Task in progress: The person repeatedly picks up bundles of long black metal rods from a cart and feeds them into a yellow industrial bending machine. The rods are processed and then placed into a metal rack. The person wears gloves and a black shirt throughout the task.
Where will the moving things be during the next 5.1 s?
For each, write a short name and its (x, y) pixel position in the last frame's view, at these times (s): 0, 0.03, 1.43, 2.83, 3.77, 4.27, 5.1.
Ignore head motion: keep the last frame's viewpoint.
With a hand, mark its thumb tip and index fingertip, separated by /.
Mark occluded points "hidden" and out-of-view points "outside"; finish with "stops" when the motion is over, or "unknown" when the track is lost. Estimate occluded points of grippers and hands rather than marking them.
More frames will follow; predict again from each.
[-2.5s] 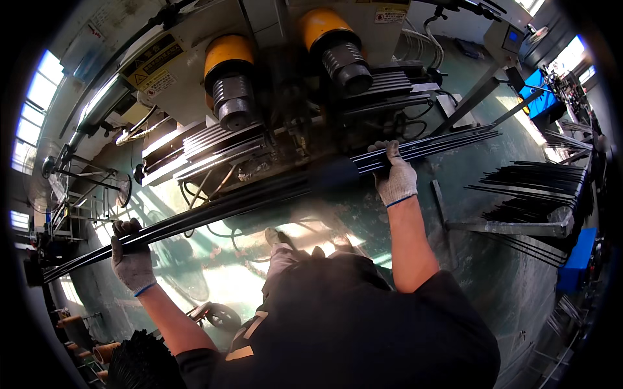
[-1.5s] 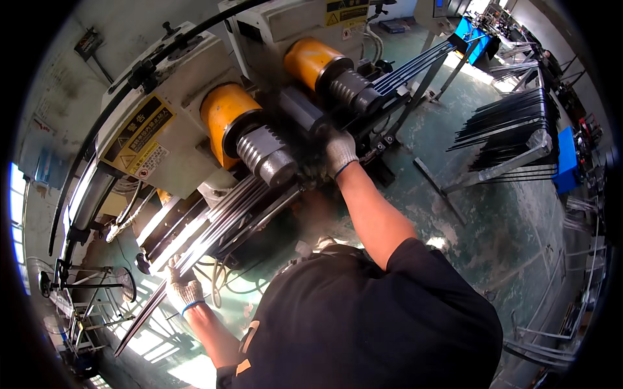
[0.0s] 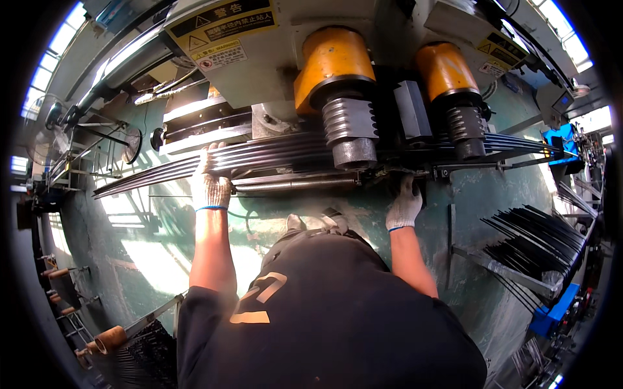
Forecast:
bundle of long black metal rods: (378, 149) (377, 148) (68, 199) (199, 160) (411, 137) stops
left hand: (196, 150)/(204, 145) (200, 150)/(208, 145) (91, 192)/(94, 189) (87, 202)/(96, 194) (221, 196)/(227, 190) (246, 200)/(250, 196) (260, 65)/(252, 49)
right hand: (409, 177)/(404, 171) (407, 177)/(402, 171) (352, 229)/(354, 233) (319, 231)/(323, 235) (370, 238)/(370, 242) (364, 276)/(367, 276) (374, 273)/(373, 272)

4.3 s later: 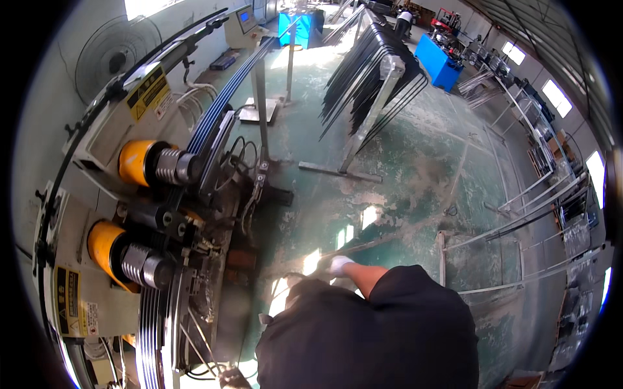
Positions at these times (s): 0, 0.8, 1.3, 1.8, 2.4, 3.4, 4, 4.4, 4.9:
bundle of long black metal rods: (177, 224) (177, 224) (177, 224) (166, 219) (171, 219) (172, 224) (169, 220) (163, 218) (174, 227)
left hand: (224, 355)/(224, 351) (100, 298)/(91, 296) unknown
right hand: (325, 271)/(328, 268) (325, 261)/(327, 261) (304, 256)/(308, 254) (278, 247)/(279, 244) (186, 201)/(188, 196) (166, 195)/(170, 190) (173, 205)/(170, 204) (170, 213)/(168, 213) (170, 212)/(169, 210)

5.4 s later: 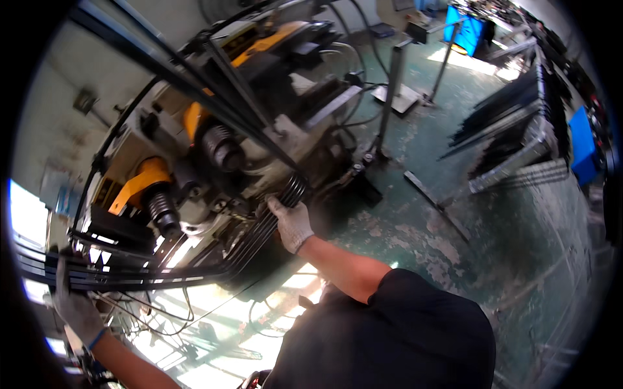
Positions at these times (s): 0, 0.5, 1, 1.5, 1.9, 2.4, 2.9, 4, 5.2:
bundle of long black metal rods: (265, 226) (520, 205) (558, 143) (545, 92) hidden hidden hidden hidden hidden
left hand: (64, 270)/(59, 252) (291, 282)/(300, 281) (433, 226)/(434, 223) (416, 264)/(408, 263) (367, 343)/(359, 340) outside outside outside outside
right hand: (273, 197)/(271, 198) (516, 178)/(513, 179) (548, 132)/(551, 133) (544, 101)/(544, 103) (455, 230)/(456, 222) (298, 316)/(291, 307) outside outside outside

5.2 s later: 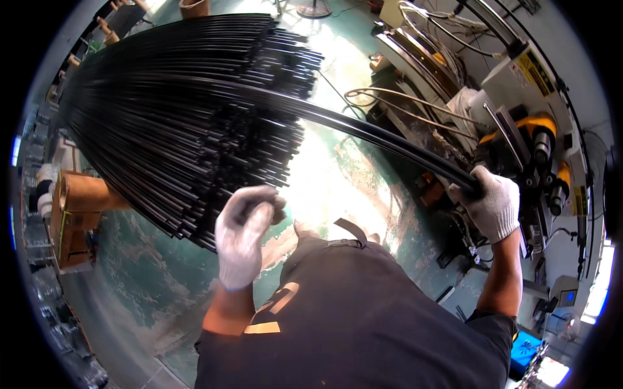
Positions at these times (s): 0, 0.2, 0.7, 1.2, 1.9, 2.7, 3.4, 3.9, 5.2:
bundle of long black metal rods: (234, 93) (286, 114) (404, 191) (504, 192) (524, 175) (525, 177) (522, 178) (506, 187) (499, 157)
left hand: (261, 202)/(268, 191) (277, 152)/(303, 145) (437, 176)/(437, 172) (497, 86)/(496, 81) (454, 44)/(458, 44) (463, 66)/(462, 73) (445, 54)/(448, 57) (447, 55)/(448, 57) outside
right hand: (460, 191)/(476, 189) (502, 216)/(513, 223) (518, 267)/(519, 269) (518, 272)/(524, 273) (536, 216)/(537, 212) (535, 186)/(532, 184) (537, 192)/(528, 186) (519, 216)/(511, 214) (446, 210)/(442, 212)

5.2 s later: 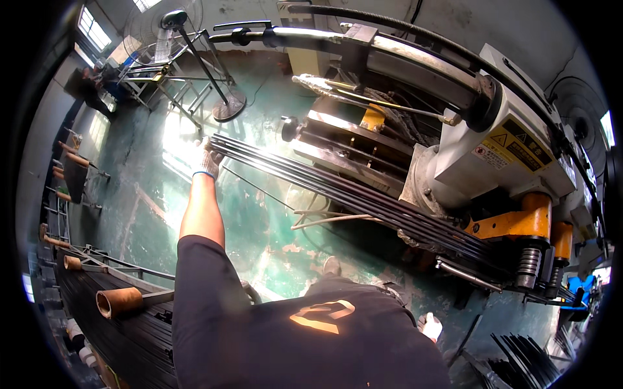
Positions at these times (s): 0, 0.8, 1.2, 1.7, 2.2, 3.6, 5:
bundle of long black metal rods: (477, 253) (476, 250) (489, 258) (497, 276) (497, 276) (511, 260) (510, 259)
left hand: (206, 139)/(207, 137) (211, 138)/(216, 131) (203, 139)/(211, 132) (212, 164)/(226, 165) (348, 241)/(352, 238) (382, 185)/(392, 181) unknown
right hand: (431, 313)/(427, 315) (428, 304)/(424, 309) (419, 314)/(418, 318) (426, 302)/(422, 307) (454, 289)/(453, 288) (533, 273)/(528, 267) (531, 259)/(533, 254)

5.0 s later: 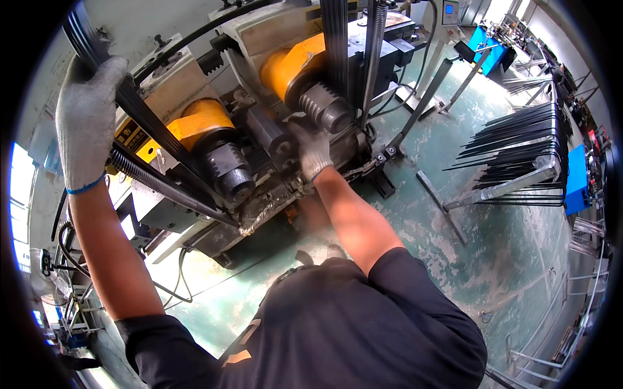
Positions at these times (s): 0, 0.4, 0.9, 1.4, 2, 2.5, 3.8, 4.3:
bundle of long black metal rods: (282, 156) (282, 158) (285, 156) (282, 152) (280, 161) (280, 166) (502, 214) (550, 179)
left hand: (120, 58)/(115, 65) (115, 71)/(109, 75) (118, 73)/(112, 70) (93, 49)/(98, 37) (93, 105)/(101, 98) (82, 115)/(89, 105) (331, 266)/(337, 258) (467, 220)/(464, 216)
right hand: (290, 129)/(295, 121) (295, 132)/(291, 121) (294, 138)/(291, 122) (290, 133)/(292, 124) (292, 143)/(287, 135) (290, 138)/(289, 134) (518, 197)/(517, 197) (555, 170)/(560, 165)

